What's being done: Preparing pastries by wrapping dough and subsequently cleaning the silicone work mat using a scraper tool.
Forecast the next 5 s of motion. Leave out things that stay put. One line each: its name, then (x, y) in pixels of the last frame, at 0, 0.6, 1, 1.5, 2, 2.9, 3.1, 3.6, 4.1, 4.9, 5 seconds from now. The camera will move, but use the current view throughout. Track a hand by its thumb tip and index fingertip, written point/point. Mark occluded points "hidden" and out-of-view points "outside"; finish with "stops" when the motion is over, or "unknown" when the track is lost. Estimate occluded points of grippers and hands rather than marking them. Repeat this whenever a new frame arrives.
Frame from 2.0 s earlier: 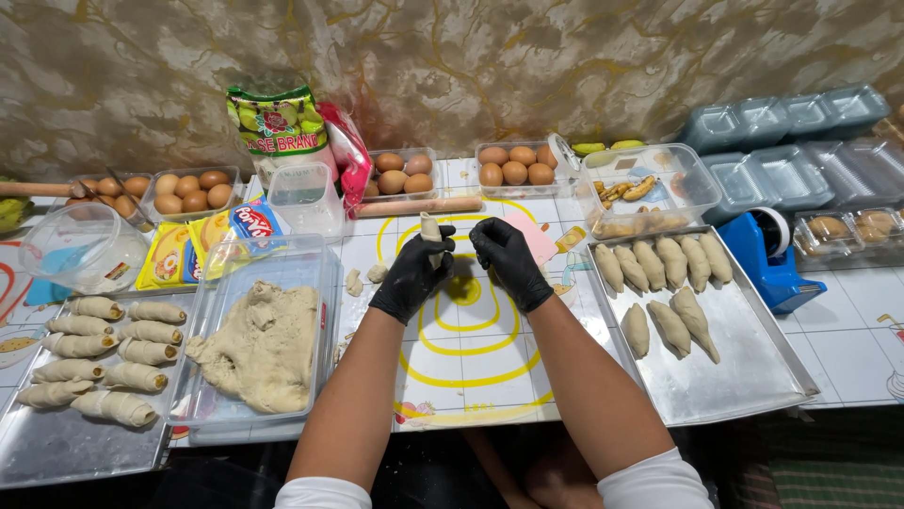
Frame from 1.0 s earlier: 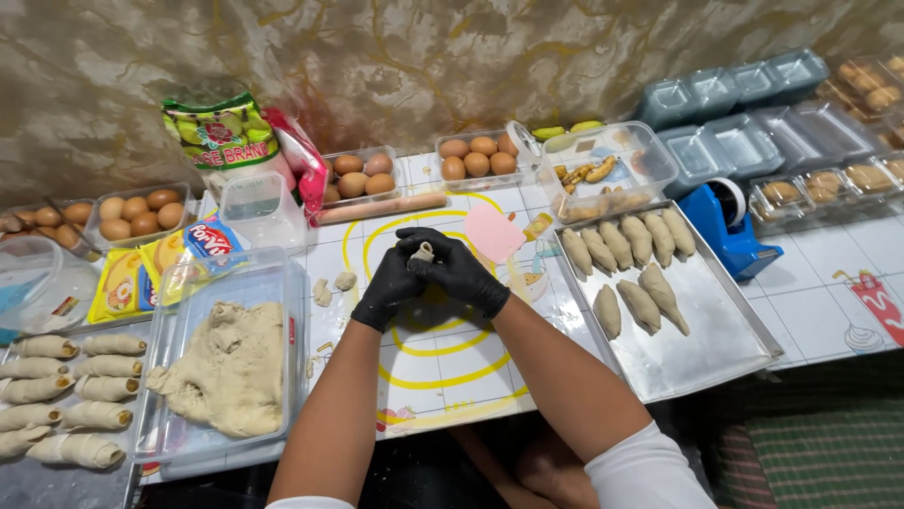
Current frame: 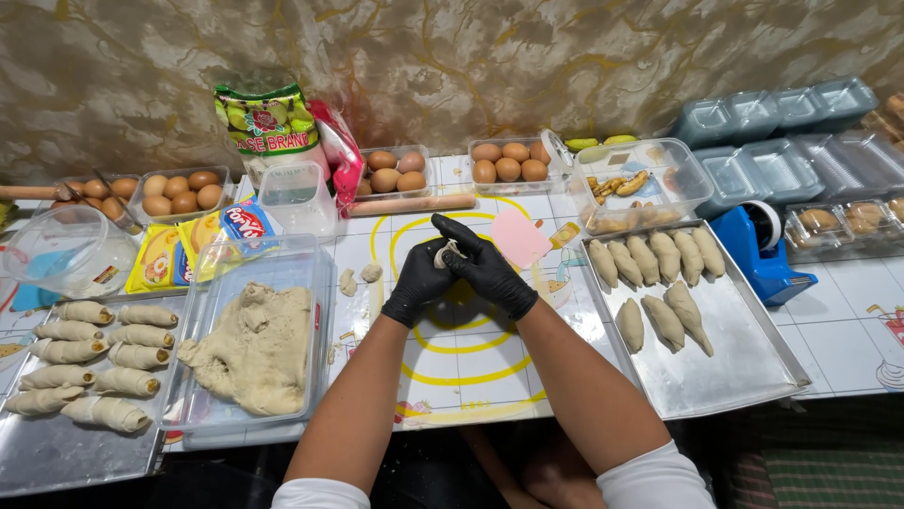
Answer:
tapered dough-wrapped pastry: (446, 254) (446, 255) (444, 246) (449, 247) (459, 226) (442, 241) (439, 260) (442, 250) (439, 253) (464, 231) (463, 232)
left hand: (460, 260)/(457, 259) (470, 262)/(458, 274) (465, 257)/(458, 238) (470, 255)/(455, 234) (457, 244)/(445, 217) (433, 224)/(439, 210) (439, 226)/(454, 232) (421, 230)/(453, 229) (415, 227)/(436, 218) (459, 252)/(464, 240) (459, 251)/(462, 239)
right hand: (439, 253)/(431, 226) (449, 250)/(437, 221) (453, 241)/(449, 216) (459, 232)/(462, 218) (465, 222)/(472, 197) (446, 252)/(438, 234) (443, 260)/(432, 253) (451, 247)/(439, 252) (447, 251)/(442, 257) (459, 225)/(456, 217) (465, 220)/(459, 209)

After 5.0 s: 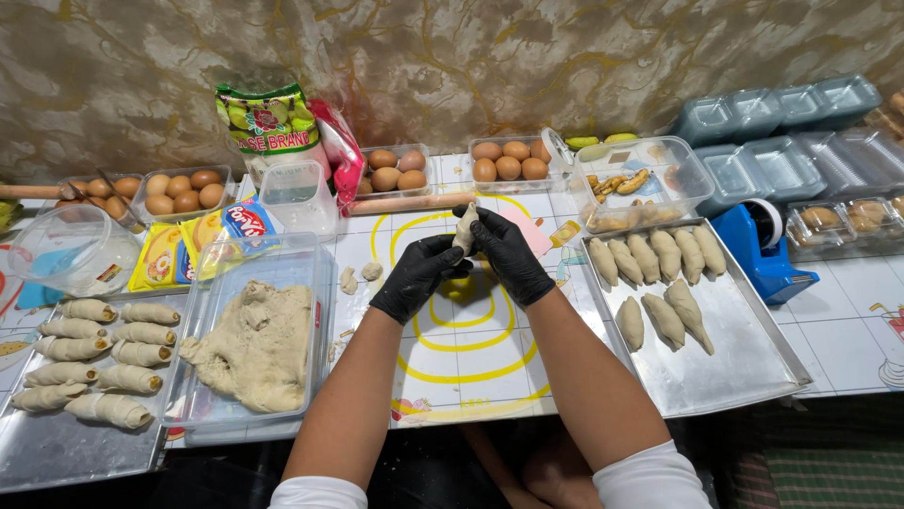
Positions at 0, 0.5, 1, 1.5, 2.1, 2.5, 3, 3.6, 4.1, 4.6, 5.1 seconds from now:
tapered dough-wrapped pastry: (466, 230) (465, 245) (462, 250) (457, 254) (494, 222) (555, 249) (632, 282) (727, 324) stops
pink dough scraper: (530, 233) (530, 233) (530, 233) (530, 233) (530, 233) (530, 233) (530, 233) (520, 229) (480, 223) (432, 309) (495, 249)
left hand: (461, 249)/(465, 238) (466, 252)/(478, 246) (458, 246)/(469, 256) (462, 242)/(465, 257) (423, 233)/(445, 213) (432, 234)/(436, 226) (406, 229)/(409, 228) (399, 294)/(392, 273) (375, 313)/(366, 280) (369, 314)/(364, 277) (441, 364)/(445, 320)
right hand: (468, 219)/(462, 208) (465, 224)/(456, 212) (471, 224)/(457, 218) (467, 228)/(455, 219) (489, 220)/(499, 196) (690, 280)/(718, 248) (682, 286)/(690, 249) (523, 254)/(552, 216) (493, 230)/(497, 207) (450, 314)/(439, 294) (509, 260)/(511, 235)

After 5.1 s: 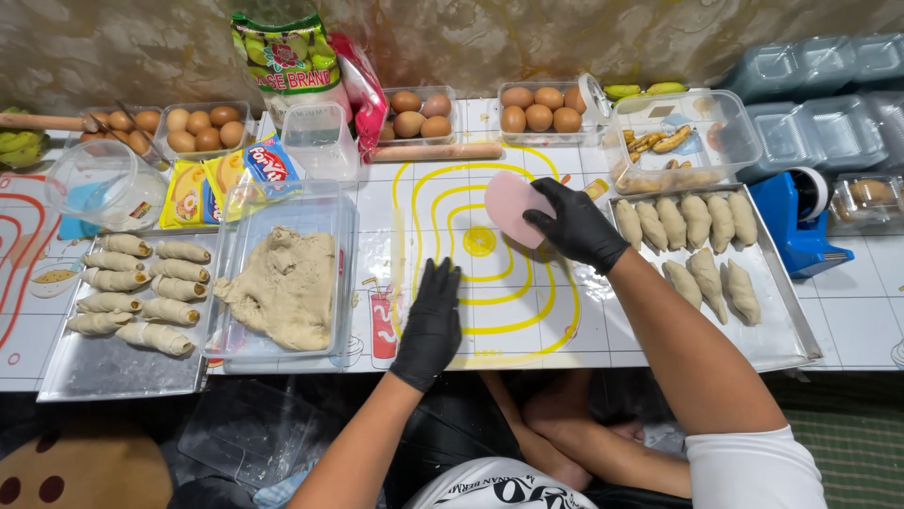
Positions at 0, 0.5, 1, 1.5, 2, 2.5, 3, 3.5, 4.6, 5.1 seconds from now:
pink dough scraper: (517, 209) (458, 204) (394, 263) (401, 220) (391, 259) (386, 255) (367, 274) (374, 267) (491, 229) (482, 229)
left hand: (455, 312)/(461, 271) (428, 344)/(409, 314) (413, 356)/(405, 336) (416, 368)/(410, 345) (416, 375)/(409, 360) (352, 342)/(328, 331) (330, 336)/(320, 331) (324, 334)/(316, 331) (311, 361)/(304, 333) (313, 359)/(307, 334)
right hand: (529, 216)/(533, 190) (472, 209)/(467, 188) (413, 268)/(401, 248) (412, 226)/(409, 209) (407, 264)/(407, 252) (397, 257)/(395, 237) (385, 276)/(377, 254) (387, 266)/(376, 237) (504, 231)/(516, 206) (491, 232)/(502, 208)

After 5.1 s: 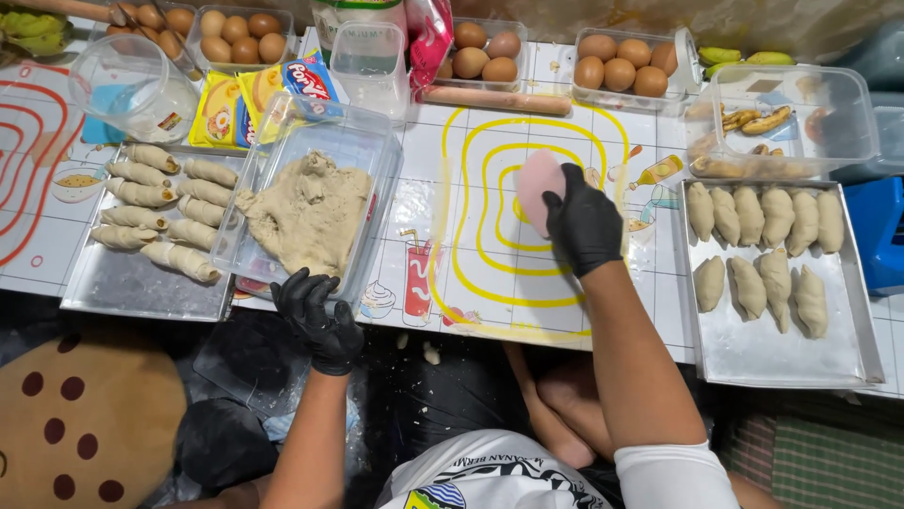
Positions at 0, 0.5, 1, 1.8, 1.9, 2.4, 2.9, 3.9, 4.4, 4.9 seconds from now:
pink dough scraper: (542, 192) (442, 260) (435, 279) (479, 299) (471, 300) (534, 228) (549, 142) (488, 190) (510, 170) (530, 151)
left hand: (344, 306)/(340, 280) (347, 304)/(343, 278) (348, 303)/(343, 280) (351, 304)/(342, 279) (350, 305)/(342, 278) (351, 303)/(341, 279) (357, 290)/(342, 280) (468, 369)/(472, 356) (383, 343)/(390, 319) (431, 284)/(451, 269)
right hand: (548, 196)/(563, 171) (455, 262)/(454, 239) (445, 280)/(438, 261) (487, 305)/(498, 276) (480, 307)/(493, 279) (542, 238)/(559, 215) (556, 148)/(567, 123) (513, 212)/(488, 187) (556, 150)/(551, 131) (557, 158)/(538, 130)

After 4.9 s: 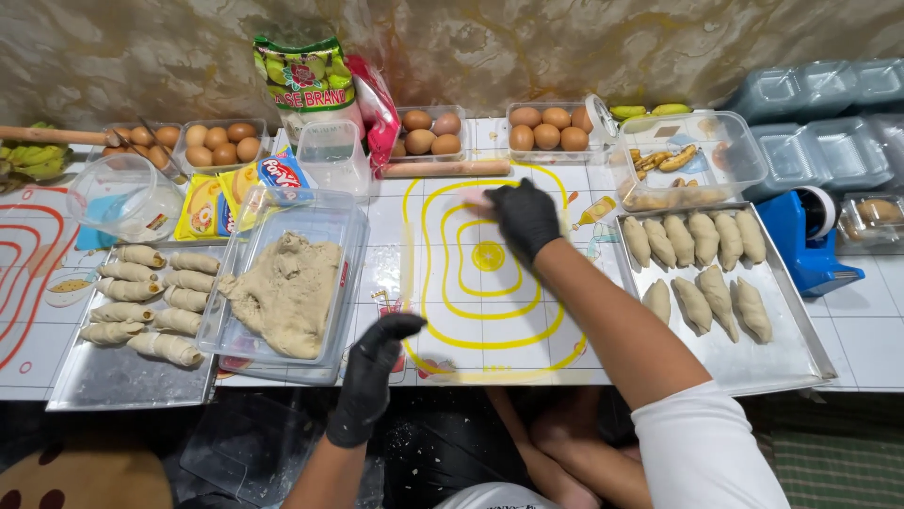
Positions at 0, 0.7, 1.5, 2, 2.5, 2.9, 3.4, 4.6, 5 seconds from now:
pink dough scraper: (482, 211) (431, 382) (548, 247) (551, 215) (510, 240) (533, 226) (548, 208) (508, 249) (559, 216)
small wooden rolling pin: (444, 168) (444, 168) (445, 181) (513, 240) (494, 259) (504, 250) (507, 229) (529, 239) (522, 245)
left hand: (398, 339)/(417, 323) (415, 195)/(416, 178) (457, 185)/(452, 174) (489, 274)/(493, 260) (487, 292)/(487, 250) (488, 304)/(491, 259) (491, 276)/(496, 241) (493, 285)/(502, 261) (491, 285)/(500, 256)
right hand: (506, 214)/(486, 193) (454, 382)/(447, 376) (552, 254)/(553, 244) (555, 220)/(574, 196) (517, 244)/(533, 220) (539, 232)/(558, 213) (555, 219)/(571, 188) (514, 256)/(522, 227) (564, 226)/(584, 205)

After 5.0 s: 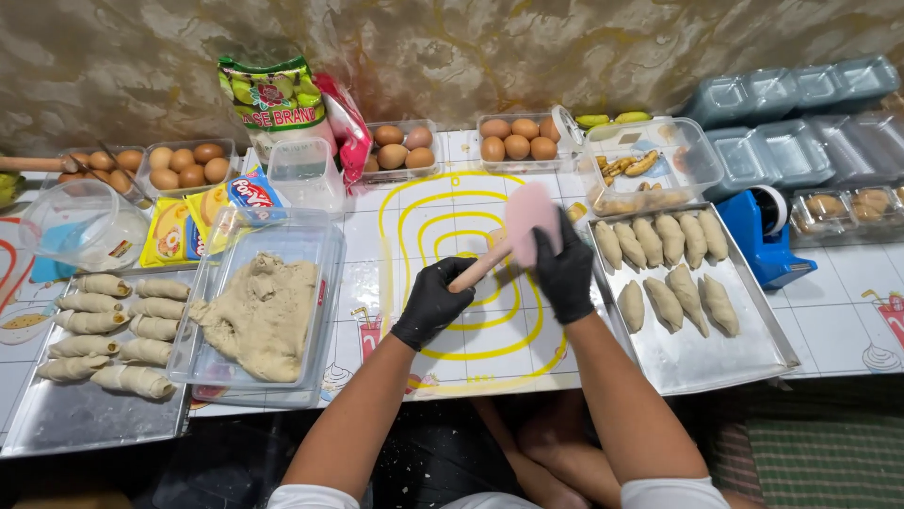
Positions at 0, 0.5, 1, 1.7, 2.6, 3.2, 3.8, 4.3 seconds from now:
pink dough scraper: (533, 223) (511, 244) (512, 234) (480, 259) (479, 255) (523, 226) (514, 230) (514, 229)
small wooden rolling pin: (499, 253) (505, 254) (501, 244) (453, 222) (441, 210) (422, 197) (399, 231) (396, 196)
left hand: (471, 295)/(478, 265) (472, 294)/(477, 276) (471, 292)/(480, 270) (405, 243)/(464, 248) (443, 234)/(461, 238) (418, 242)/(399, 218) (408, 282)/(389, 244) (439, 226)/(404, 192)
right hand: (538, 233)/(556, 212) (513, 253)/(531, 230) (519, 245)/(534, 226) (489, 270)/(500, 242) (497, 258)/(500, 242) (530, 240)/(548, 202) (502, 255)/(513, 226) (485, 246)/(526, 202)

